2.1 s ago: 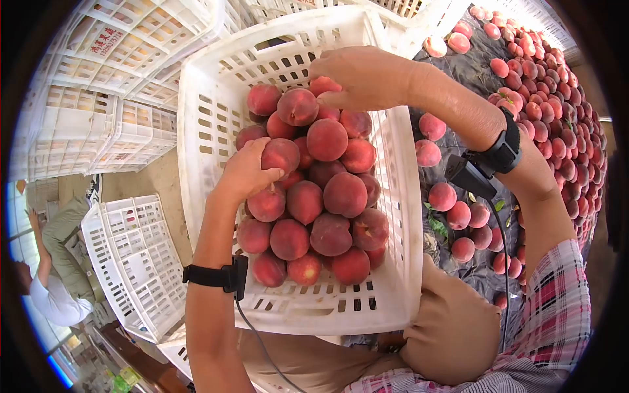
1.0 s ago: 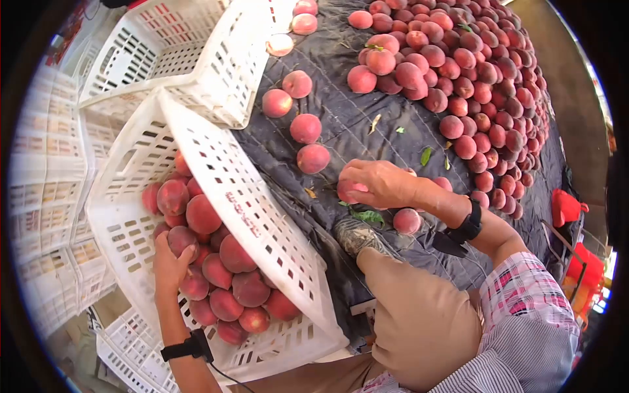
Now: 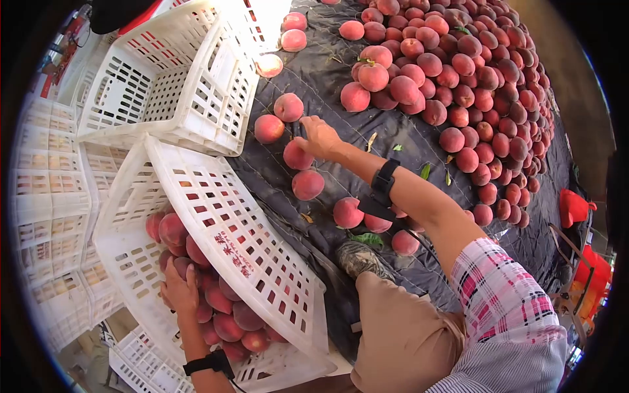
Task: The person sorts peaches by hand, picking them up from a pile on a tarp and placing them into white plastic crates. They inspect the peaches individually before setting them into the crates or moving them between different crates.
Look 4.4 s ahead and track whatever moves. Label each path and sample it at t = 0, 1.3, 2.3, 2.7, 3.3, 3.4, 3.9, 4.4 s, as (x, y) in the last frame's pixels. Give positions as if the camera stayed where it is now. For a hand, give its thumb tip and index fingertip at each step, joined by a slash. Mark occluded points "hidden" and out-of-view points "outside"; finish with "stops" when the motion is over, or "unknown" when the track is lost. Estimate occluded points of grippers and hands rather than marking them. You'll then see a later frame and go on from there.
large red peach: hidden (167, 206) (222, 251) stops
round red peach: (197, 250) (197, 250) (197, 256) (199, 271) stops
red peach: hidden hidden hidden hidden hidden hidden (417, 103) (415, 79)
left hand: (189, 268)/(169, 257) (188, 272)/(170, 259) (181, 271)/(170, 257) (172, 265)/(174, 252) (180, 264)/(187, 259) (180, 265)/(185, 259) (177, 267)/(173, 255) (176, 268)/(175, 254)
right hand: (295, 142)/(302, 124) (149, 253)/(145, 202) (194, 265)/(201, 238) (185, 280)/(203, 250) (118, 245)/(128, 226) (175, 148)/(186, 147) (371, 151)/(375, 142) (395, 90)/(405, 79)

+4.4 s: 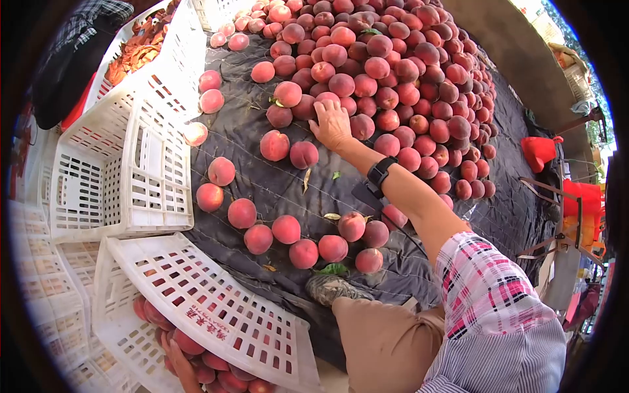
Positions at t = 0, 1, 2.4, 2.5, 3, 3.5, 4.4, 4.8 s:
red peach: (327, 104) (130, 257) (318, 156) (318, 156) (318, 156) (318, 156) hidden hidden
red peach: (362, 127) (362, 127) (362, 127) (361, 126) (347, 123) (347, 123) hidden hidden
pinkish red peach: hidden hidden (342, 85) (342, 85) (342, 85) (328, 95) (170, 292) (145, 371)
left hand: (169, 342)/(165, 330) (176, 340)/(164, 336) (172, 344)/(164, 334) (176, 346)/(161, 333) (186, 354)/(167, 338) (169, 344)/(165, 334) (176, 340)/(165, 334) (174, 339)/(164, 335)
right hand: (310, 123)/(317, 108) (115, 271)/(121, 252) (354, 148)/(361, 136) (363, 130)/(374, 121) (349, 118)/(360, 106) (323, 104)/(333, 83) (158, 297)/(149, 266) (121, 373)/(135, 359)

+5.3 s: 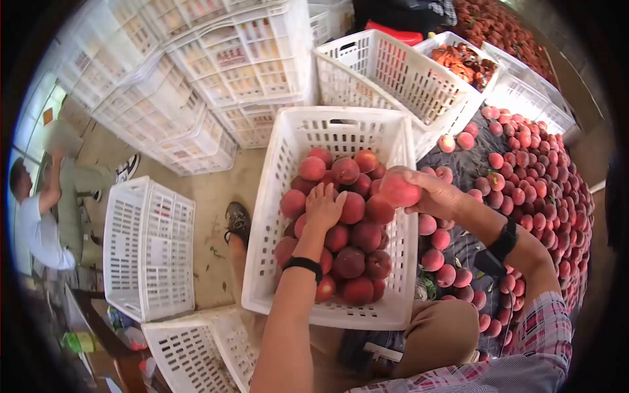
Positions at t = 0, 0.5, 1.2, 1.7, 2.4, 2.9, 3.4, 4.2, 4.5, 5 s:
pinkish red peach: (400, 187) (376, 198) (376, 212) (397, 206) (348, 206) (256, 215) (187, 224) hidden hidden (194, 244)
small red peach: hidden hidden hidden hidden (130, 247) (130, 247) (130, 247) (219, 213) (229, 215) (193, 212)
white plastic crate: (149, 248) (149, 248) (149, 248) (149, 248) (167, 236) (173, 234) (174, 237) (174, 232) (176, 231) (172, 224)
left hand: (344, 194)/(329, 183) (346, 193)/(328, 183) (346, 188)/(324, 180) (172, 205)/(151, 200) (167, 275)/(164, 262) (179, 280)/(177, 272) (184, 284)/(181, 277) (226, 226)/(229, 205) (232, 227)/(232, 210) (201, 221)/(192, 201)
right hand: (407, 171)/(387, 174) (375, 179)/(365, 187) (378, 195)/(367, 201) (403, 189)/(387, 191) (343, 189)/(340, 187) (240, 212)/(244, 203) (184, 239)/(192, 218) (231, 262)/(221, 250) (223, 259)/(215, 251) (222, 261)/(210, 247)

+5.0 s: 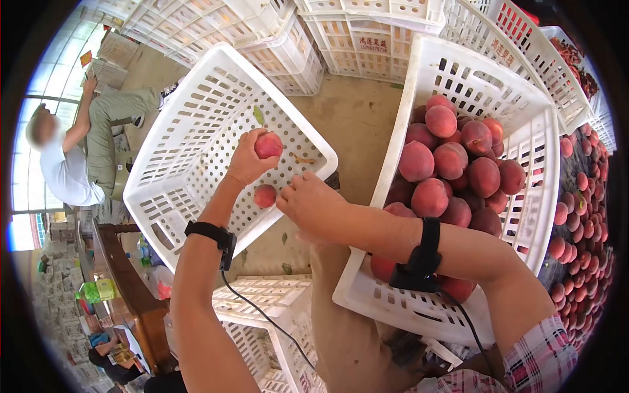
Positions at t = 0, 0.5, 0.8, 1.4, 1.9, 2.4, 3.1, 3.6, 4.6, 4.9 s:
small red peach: (268, 146) (256, 161) hidden hidden hidden hidden hidden hidden hidden hidden
white plastic crate: (228, 157) (223, 157) (227, 161) (271, 211) (274, 158) stops
dusky pink peach: hidden hidden hidden (545, 177) (545, 177) (545, 177) (545, 177) (543, 176) (571, 139) (477, 106)
left hand: (276, 159)/(264, 130) (261, 185)/(252, 175) (249, 166)/(234, 162) (361, 119)/(338, 100) (506, 125)/(486, 112) (455, 133)/(449, 118) (456, 162)/(448, 147) (453, 156)/(447, 145) (470, 162)/(456, 136) (470, 162)/(459, 113)
right hand: (305, 225)/(290, 202) (322, 227)/(306, 199) (592, 205)/(593, 177) unknown

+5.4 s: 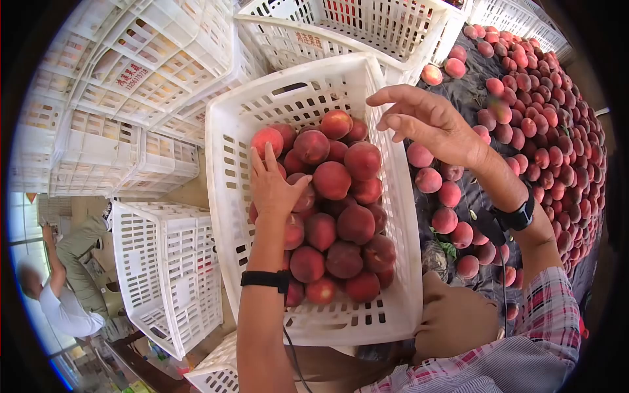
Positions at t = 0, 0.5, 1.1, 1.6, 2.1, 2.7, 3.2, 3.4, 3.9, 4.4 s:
large pink peach: (479, 137) (479, 137) (480, 137) (475, 134) (439, 185) (278, 133) (279, 132) (283, 129) (286, 126) hidden
red peach: (266, 143) (259, 147) hidden hidden (338, 102) hidden hidden hidden hidden hidden
left hand: (304, 177)/(264, 145) (269, 155)/(257, 137) (263, 156)/(257, 136) (310, 129)/(303, 106) (455, 197)/(460, 139) (287, 144)/(279, 112) (300, 130)/(274, 120) (304, 130)/(292, 110) (321, 146)/(305, 136) (313, 147)/(304, 129)
right hand: (393, 119)/(375, 103) (480, 152)/(471, 146) (489, 151)/(496, 141) (497, 129)/(473, 129) (498, 157)/(441, 165) (470, 163)/(453, 161) (459, 171)/(447, 168) (456, 172)/(445, 170) (453, 174)/(442, 174) (506, 177)/(512, 172)

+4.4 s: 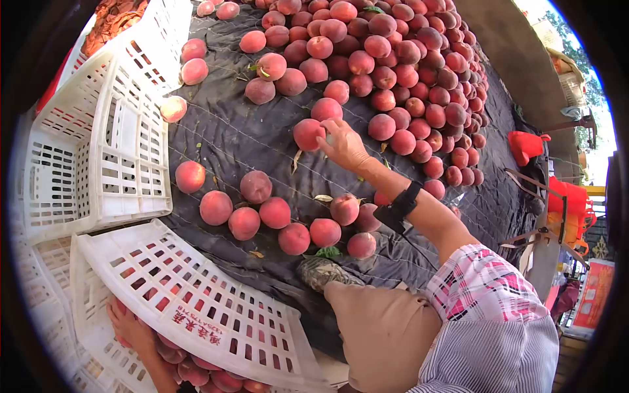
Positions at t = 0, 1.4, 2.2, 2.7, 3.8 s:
red peach with yellow patch: (191, 176) (191, 176) (191, 176) (191, 176) (107, 322)
pinkish red peach: (337, 92) (81, 303) (137, 284) stops
left hand: (139, 307)/(125, 296) (144, 312)/(110, 301) (143, 310)/(120, 299) (142, 310)/(120, 299) (142, 309)/(103, 306)
right hand: (319, 140)/(324, 125) (93, 327)/(69, 304) (206, 127)/(209, 114) (206, 172)/(197, 144) (104, 315)/(80, 308)

